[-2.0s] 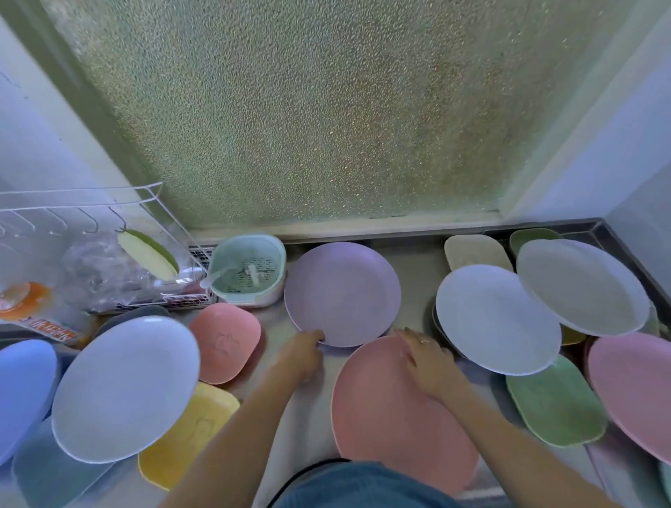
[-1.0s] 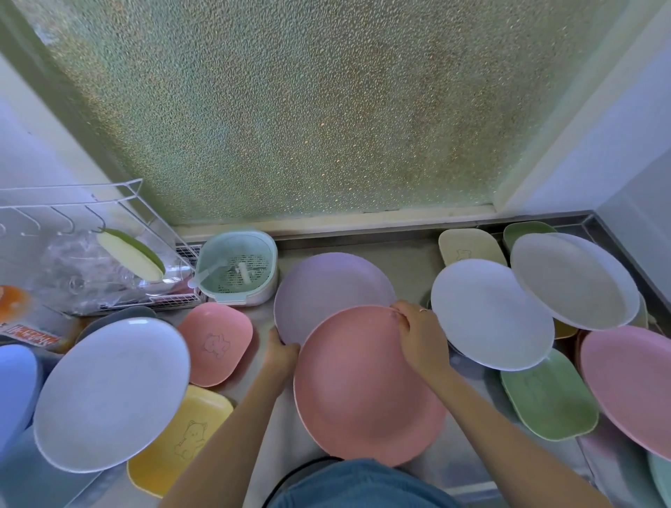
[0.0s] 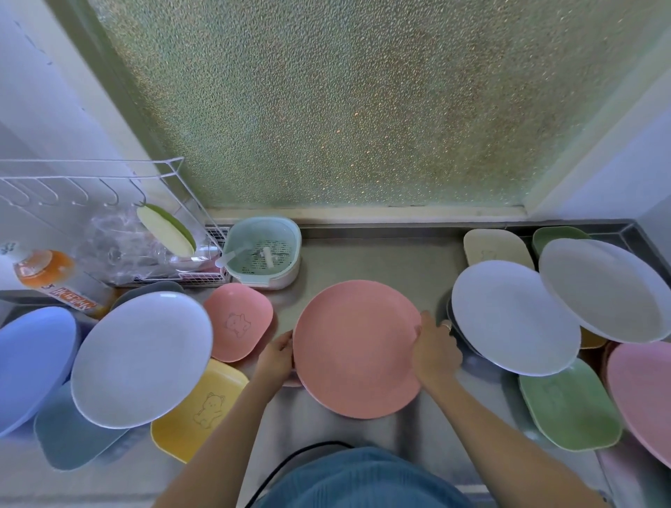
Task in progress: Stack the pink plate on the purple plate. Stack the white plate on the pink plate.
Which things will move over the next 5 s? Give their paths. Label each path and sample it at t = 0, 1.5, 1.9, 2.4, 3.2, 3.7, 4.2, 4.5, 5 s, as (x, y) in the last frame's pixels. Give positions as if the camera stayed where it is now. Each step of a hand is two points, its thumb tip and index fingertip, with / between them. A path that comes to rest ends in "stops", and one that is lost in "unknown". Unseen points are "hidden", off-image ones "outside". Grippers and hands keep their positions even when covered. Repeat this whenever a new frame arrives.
large salmon-pink round plate: (359, 349) (366, 352) (373, 350) (394, 349) stops
cream round plate: (601, 288) (601, 288) (601, 288) (609, 289) (580, 283) (392, 335) (397, 347) (388, 348) (384, 348)
left hand: (291, 338)/(297, 331) (313, 355)/(299, 323) (324, 358)/(305, 326) (337, 360)/(327, 329) (335, 356)/(324, 330) (333, 323)/(339, 335) (346, 357)/(334, 322) (336, 361)/(330, 320) (455, 332)/(462, 314)
right hand: (424, 328)/(425, 320) (494, 359)/(484, 354) (524, 361)/(524, 366) (607, 326)/(578, 329) (570, 326)/(563, 328) (443, 382)/(441, 405) (449, 384)/(454, 403) (444, 381)/(449, 398) (610, 422)/(597, 428)

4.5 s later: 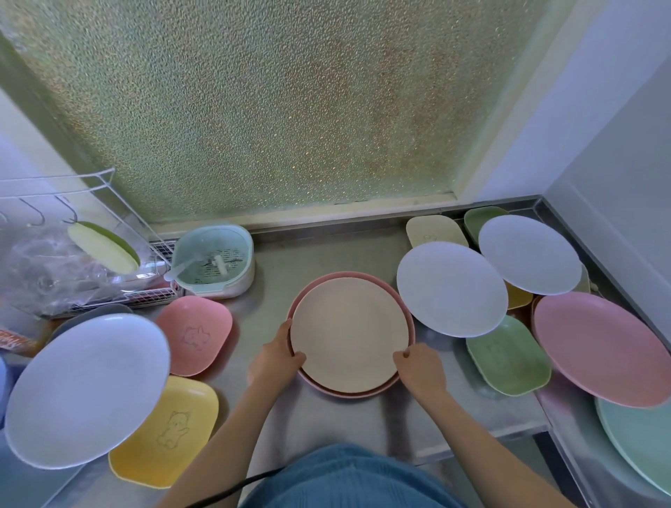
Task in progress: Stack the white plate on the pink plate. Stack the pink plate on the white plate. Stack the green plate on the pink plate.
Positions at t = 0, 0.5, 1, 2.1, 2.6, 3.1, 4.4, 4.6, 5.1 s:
medium pink round plate: (605, 349) (605, 349) (602, 348) (342, 329) (344, 336) (350, 336) stops
green round plate: (642, 438) (642, 438) (642, 438) (642, 438) (642, 438) (642, 438) (643, 356) (550, 298) (359, 301)
left hand: (300, 355)/(290, 317) (405, 308)/(410, 291) (505, 333)/(508, 323) (290, 351)/(281, 335) (294, 352)/(277, 318) (339, 332)/(346, 311) (561, 316)/(545, 321) (493, 274)/(489, 279) (305, 313)/(305, 304)
right hand: (403, 355)/(408, 369) (540, 363)/(531, 370) (601, 401)/(594, 390) (396, 325)/(397, 298) (394, 314)/(395, 333) (433, 339)/(435, 321) (617, 405)/(620, 394) (550, 362)/(547, 352) (413, 307)/(415, 293)

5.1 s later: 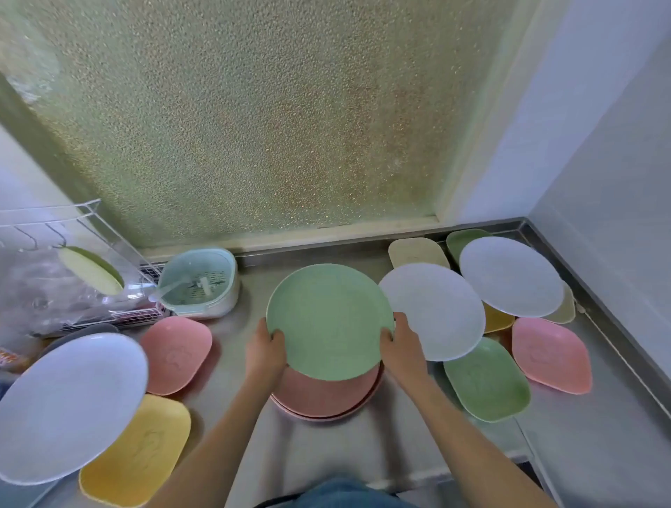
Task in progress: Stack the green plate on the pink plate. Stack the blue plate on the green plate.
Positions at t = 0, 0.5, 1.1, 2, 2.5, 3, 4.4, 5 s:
green round plate: (330, 322) (315, 356) (281, 366) (236, 358) (236, 358) (236, 358) hidden hidden
blue round plate: outside outside outside outside outside outside (267, 376) (266, 375)
left hand: (277, 333)/(279, 324) (266, 367)/(255, 340) (227, 389)/(218, 363) outside outside outside (189, 393)/(190, 368) (192, 389)/(193, 376)
right hand: (384, 327)/(388, 314) (371, 351)/(383, 323) (341, 356)/(349, 321) (40, 392)/(14, 374) outside (10, 391)/(6, 401) (307, 334)/(306, 329) (309, 334)/(312, 322)

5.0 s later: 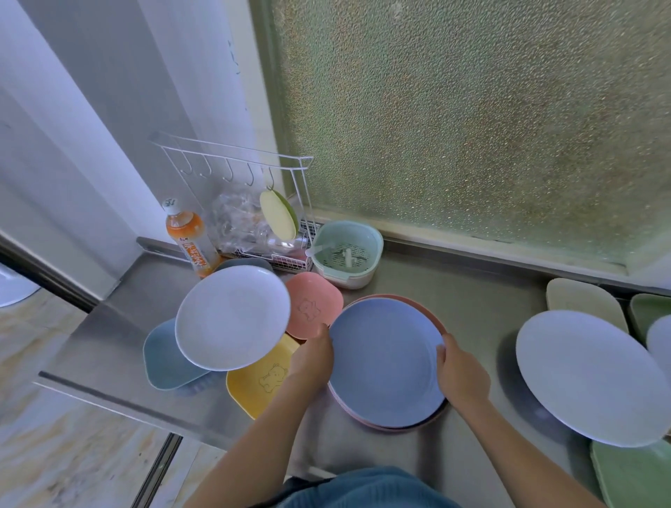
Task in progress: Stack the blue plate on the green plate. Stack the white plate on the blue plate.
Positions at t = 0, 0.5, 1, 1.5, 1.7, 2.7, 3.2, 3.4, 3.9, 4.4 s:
glossy white round plate: (233, 317) (233, 317) (232, 317) (245, 321) (252, 321) (381, 360) (388, 359) (389, 360) (395, 362) (395, 363)
white round plate: (594, 377) (594, 377) (594, 377) (594, 377) (594, 377) (594, 377) (594, 377) (594, 377) (594, 377) (580, 374)
left hand: (323, 346)/(324, 334) (329, 340)/(328, 331) (280, 338)/(263, 329) (267, 375)/(270, 359) (277, 368)/(277, 357) (322, 338)/(338, 324) (326, 338)/(350, 327) (331, 336)/(348, 321) (336, 328)/(351, 327) (332, 344)/(343, 347)
right hand: (442, 343)/(444, 331) (449, 348)/(455, 348) (432, 352)/(441, 331) (299, 299)/(309, 321) (296, 298)/(301, 319) (435, 345)/(447, 333) (442, 343)/(451, 358) (445, 345)/(457, 345) (472, 346)/(481, 347) (560, 406)/(541, 405)

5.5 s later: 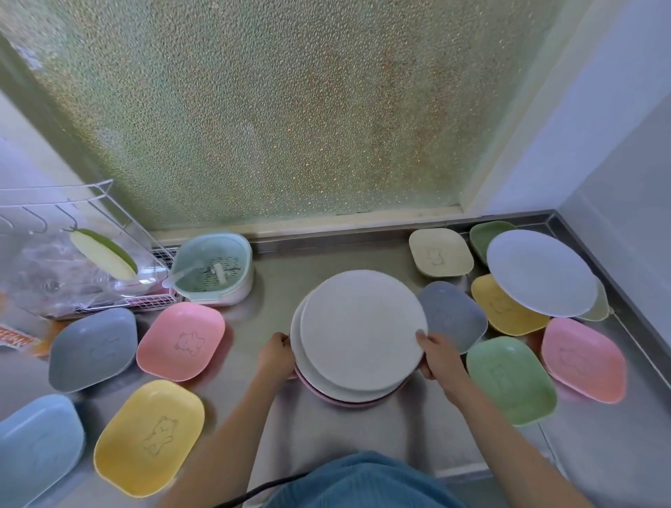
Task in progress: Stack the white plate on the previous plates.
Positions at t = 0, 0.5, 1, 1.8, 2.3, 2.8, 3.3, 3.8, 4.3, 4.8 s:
white round plate: (364, 330) (355, 340) (354, 341) (354, 341) (354, 341) (354, 341) (354, 341) hidden hidden hidden
white round plate: (542, 272) (542, 272) (542, 272) (538, 275) (501, 256) (368, 284) (350, 321) (353, 337) stops
left hand: (290, 346)/(293, 350) (293, 316)/(295, 318) (329, 312)/(326, 282) (404, 310)/(416, 287) (449, 266)/(440, 269) (332, 290)/(330, 285) (304, 329)/(308, 350) (296, 347)/(285, 369) (296, 330)/(293, 311) (296, 333)/(293, 313)
right hand: (419, 330)/(425, 348) (408, 328)/(417, 352) (440, 312)/(439, 331) (536, 309)/(521, 286) (517, 296)/(500, 273) (413, 310)/(419, 283) (408, 324)/(398, 298) (409, 317)/(398, 296) (405, 319)/(400, 295) (411, 312)/(399, 316)

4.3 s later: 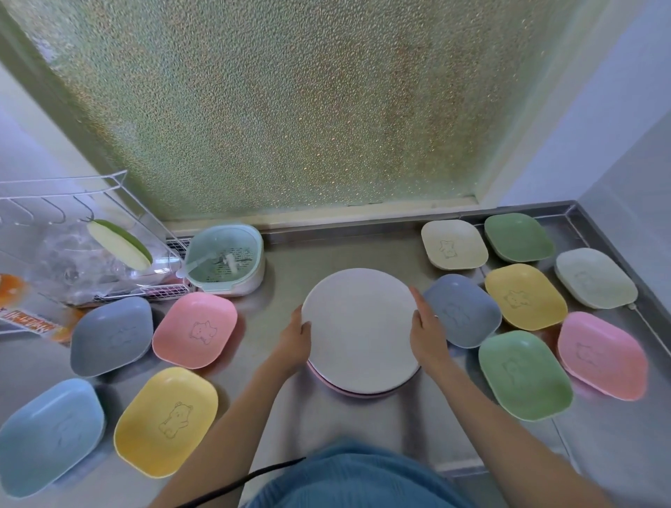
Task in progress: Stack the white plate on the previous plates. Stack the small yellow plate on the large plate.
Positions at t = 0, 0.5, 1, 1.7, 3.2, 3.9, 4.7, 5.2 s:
white round plate: (362, 330) (363, 330) (365, 329) (326, 343) (306, 354) stops
small yellow square plate: (167, 421) (167, 421) (167, 421) (167, 421) (151, 413) (306, 343) stops
left hand: (307, 321)/(304, 302) (306, 323)/(304, 304) (306, 324)/(304, 308) (265, 345)/(265, 327) (104, 438)/(92, 450) (263, 363)/(260, 333) (178, 359)/(182, 374) (160, 362)/(163, 355)
right hand: (417, 311)/(411, 287) (423, 304)/(410, 309) (407, 286)/(409, 277) (356, 290)/(357, 296) (198, 384)/(179, 360) (345, 317)/(325, 302) (238, 333)/(212, 319) (220, 317)/(212, 307)

